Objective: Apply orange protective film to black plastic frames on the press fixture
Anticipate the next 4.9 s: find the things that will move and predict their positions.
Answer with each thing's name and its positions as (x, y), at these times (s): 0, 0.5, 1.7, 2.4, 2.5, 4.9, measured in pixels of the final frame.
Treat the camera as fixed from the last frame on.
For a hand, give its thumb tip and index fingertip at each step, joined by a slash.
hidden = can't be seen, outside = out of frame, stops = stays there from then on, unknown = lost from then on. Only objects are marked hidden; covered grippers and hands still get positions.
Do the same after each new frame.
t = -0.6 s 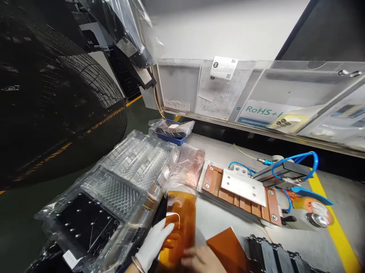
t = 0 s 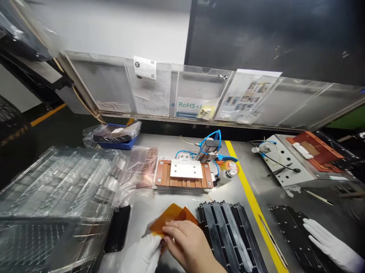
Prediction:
stack of orange film sheets: (168, 220) (179, 244) (153, 225) stops
orange film sheet: hidden hidden (189, 233) (191, 179) (189, 174) (190, 167)
left hand: (159, 245)/(164, 245) (172, 247)/(177, 245) (190, 223)/(192, 223) (174, 176)/(172, 182) (174, 172)/(172, 177) (189, 193)/(185, 191)
right hand: (169, 240)/(164, 230) (189, 232)/(186, 230) (192, 217)/(192, 221) (208, 179)/(208, 187) (206, 173)/(208, 182) unknown

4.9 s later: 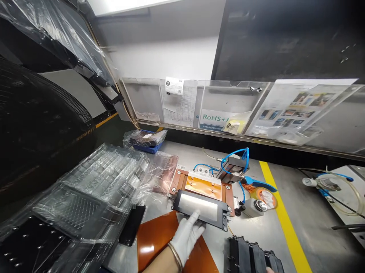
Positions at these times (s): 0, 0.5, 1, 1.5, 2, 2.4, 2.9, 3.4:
black plastic frame: (201, 209) (203, 193) (203, 186) (206, 187) (204, 187) (203, 224) (200, 247) (194, 249)
left hand: (200, 211)/(197, 208) (200, 203)/(198, 202) (199, 199)/(203, 194) (201, 199)/(201, 180) (188, 186)/(186, 185) (175, 212)/(174, 204) (167, 218)/(169, 207) (177, 253)/(183, 250)

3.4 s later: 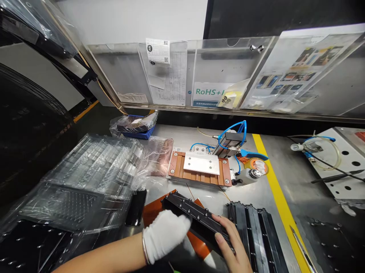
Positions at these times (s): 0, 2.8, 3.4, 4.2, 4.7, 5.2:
stack of orange film sheets: (154, 215) (154, 215) (158, 235) (185, 235) (180, 244) (171, 224)
orange film sheet: hidden hidden hidden hidden (212, 224) (229, 211)
black plastic frame: (197, 220) (64, 207) stops
left hand: (182, 227)/(187, 223) (143, 269)/(142, 267) (159, 213)/(161, 217) (189, 232)/(187, 235) (182, 228)/(172, 236) (170, 201)/(165, 204)
right hand: (219, 234)/(214, 218) (169, 239)/(166, 217) (168, 251)/(162, 231) (188, 229)/(185, 224) (224, 215)/(221, 211) (264, 214)/(260, 208)

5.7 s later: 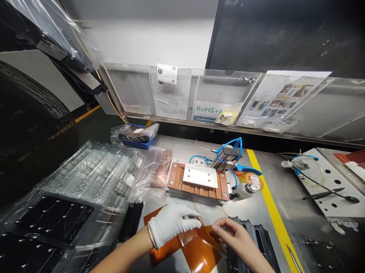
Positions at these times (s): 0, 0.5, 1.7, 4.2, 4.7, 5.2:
orange film sheet: (200, 244) (207, 206) (201, 173) (205, 175) (205, 175) hidden
black plastic frame: hidden hidden hidden (203, 207) (202, 186) (203, 176)
left hand: (197, 224)/(200, 219) (188, 194)/(187, 199) (185, 171)/(182, 175) (202, 209)/(198, 203) (201, 196)/(194, 194) (203, 194)/(200, 189)
right hand: (213, 225)/(214, 230) (231, 211)/(222, 216) (215, 173)/(219, 181) unknown

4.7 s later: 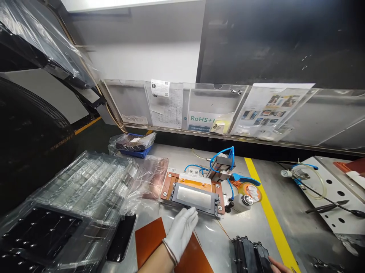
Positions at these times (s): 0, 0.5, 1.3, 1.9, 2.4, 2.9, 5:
black plastic frame: (195, 198) (195, 187) (195, 187) (196, 224) (195, 243) (189, 245) (122, 212)
left hand: (193, 209)/(187, 206) (194, 206)/(192, 201) (177, 189)/(175, 180) (171, 218)/(167, 211) (165, 226)/(165, 211) (190, 259)/(198, 255) (108, 209)/(119, 202)

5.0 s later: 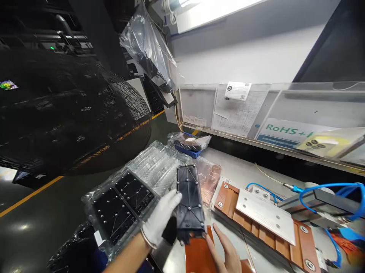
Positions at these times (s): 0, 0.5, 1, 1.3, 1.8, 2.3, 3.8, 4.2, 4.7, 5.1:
stack of orange film sheets: (200, 256) (200, 256) (205, 247) (218, 267) outside outside (195, 234) stops
orange film sheet: hidden hidden hidden hidden hidden outside outside (276, 242) (266, 213) (265, 213)
black plastic frame: (189, 202) (169, 172) stops
left hand: (183, 195)/(187, 192) (165, 164)/(168, 161) (186, 218)/(189, 205) (210, 259)/(211, 264) outside outside (248, 245)/(246, 249) (247, 211)/(241, 215) (240, 196)/(236, 198) (240, 196)/(236, 197)

